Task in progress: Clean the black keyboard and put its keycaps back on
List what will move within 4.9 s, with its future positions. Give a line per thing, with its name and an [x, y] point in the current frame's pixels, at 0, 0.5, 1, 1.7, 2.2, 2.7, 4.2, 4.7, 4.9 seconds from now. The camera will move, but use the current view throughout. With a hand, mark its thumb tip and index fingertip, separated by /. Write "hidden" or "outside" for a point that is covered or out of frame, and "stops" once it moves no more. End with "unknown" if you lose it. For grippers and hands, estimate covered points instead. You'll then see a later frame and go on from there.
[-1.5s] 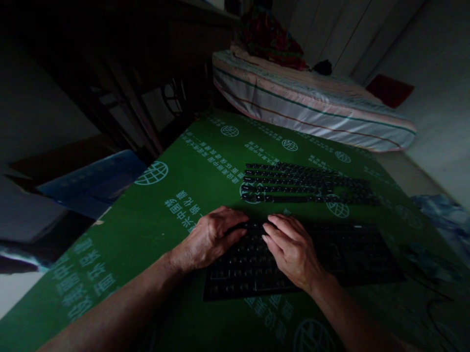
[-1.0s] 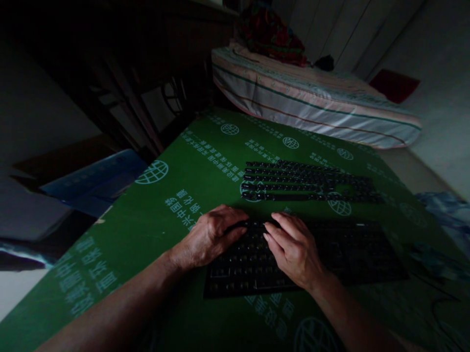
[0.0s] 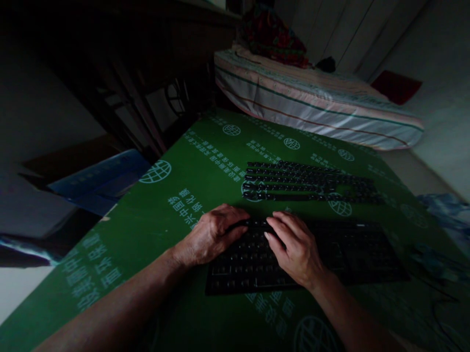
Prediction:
left hand: [245, 229]/[253, 220] [245, 229]/[254, 219] [246, 230]/[254, 219] [243, 228]/[248, 218] [237, 223]/[243, 213] [256, 255]/[264, 224] [214, 235]/[222, 222] [214, 226]/[218, 217] [218, 222]/[221, 215]
right hand: [270, 233]/[265, 221] [270, 233]/[265, 217] [261, 239]/[257, 223] [256, 244]/[250, 222] [269, 233]/[269, 209] [275, 229]/[270, 211] [282, 227]/[272, 215] [284, 226]/[271, 220] [281, 227]/[269, 221]

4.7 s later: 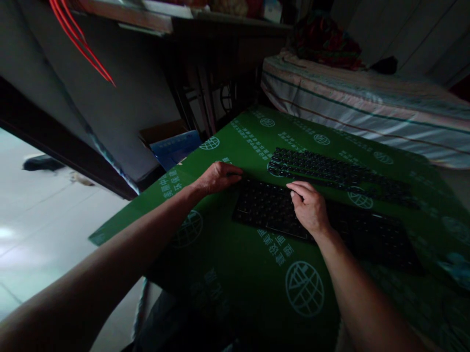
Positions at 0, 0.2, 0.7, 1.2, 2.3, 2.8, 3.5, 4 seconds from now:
left hand: [241, 180]/[244, 177] [243, 178]/[246, 176] [265, 187]/[269, 181] [263, 188]/[266, 182] [262, 175]/[266, 180] [251, 156]/[259, 174] [257, 161]/[261, 178] [263, 185]/[264, 179]
right hand: [294, 192]/[284, 187] [291, 193]/[282, 188] [284, 193]/[276, 188] stops

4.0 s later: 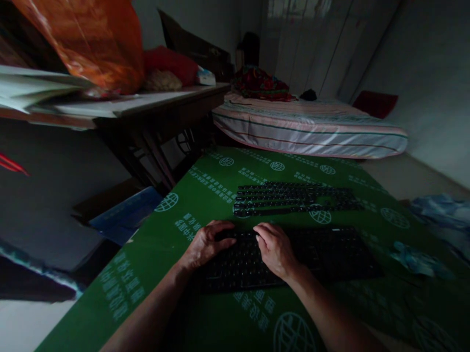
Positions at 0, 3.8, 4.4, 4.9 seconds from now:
right hand: [260, 236]/[250, 230] [248, 229]/[252, 231] [251, 234]/[248, 232] [249, 237]/[248, 232]

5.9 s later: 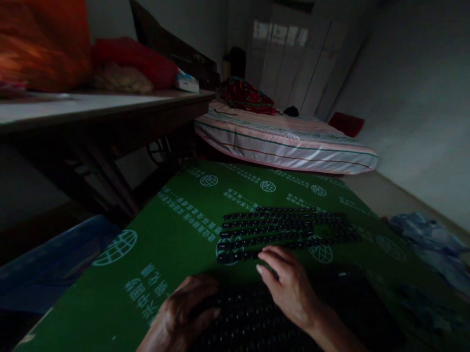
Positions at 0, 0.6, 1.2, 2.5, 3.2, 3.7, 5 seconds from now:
small black keycap: hidden [260, 208] [259, 209] [266, 259] [270, 305] [264, 297] [261, 297]
left hand: [218, 311]/[222, 293] [218, 310]/[222, 296] [216, 313]/[221, 298] [218, 313]/[223, 296] [224, 317]/[226, 299] stops
right hand: [262, 265]/[255, 259] [261, 209]/[258, 209] [259, 210]/[257, 212] [266, 260]/[263, 264] [274, 309]/[267, 311] [267, 301]/[261, 302] [263, 298]/[258, 303]

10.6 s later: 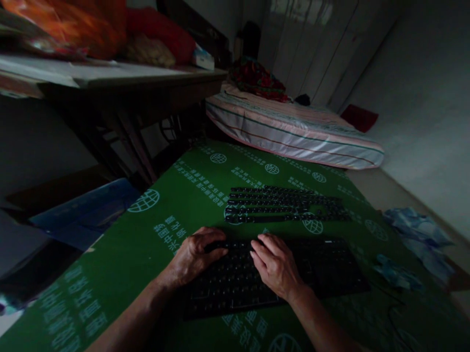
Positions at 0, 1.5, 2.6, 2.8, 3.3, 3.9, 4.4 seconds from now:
right hand: [254, 253]/[251, 244] [257, 248]/[252, 242] [268, 186]/[264, 187] [267, 188]/[264, 188] [267, 188]/[264, 191] [267, 188]/[263, 191] [268, 196]/[265, 194]

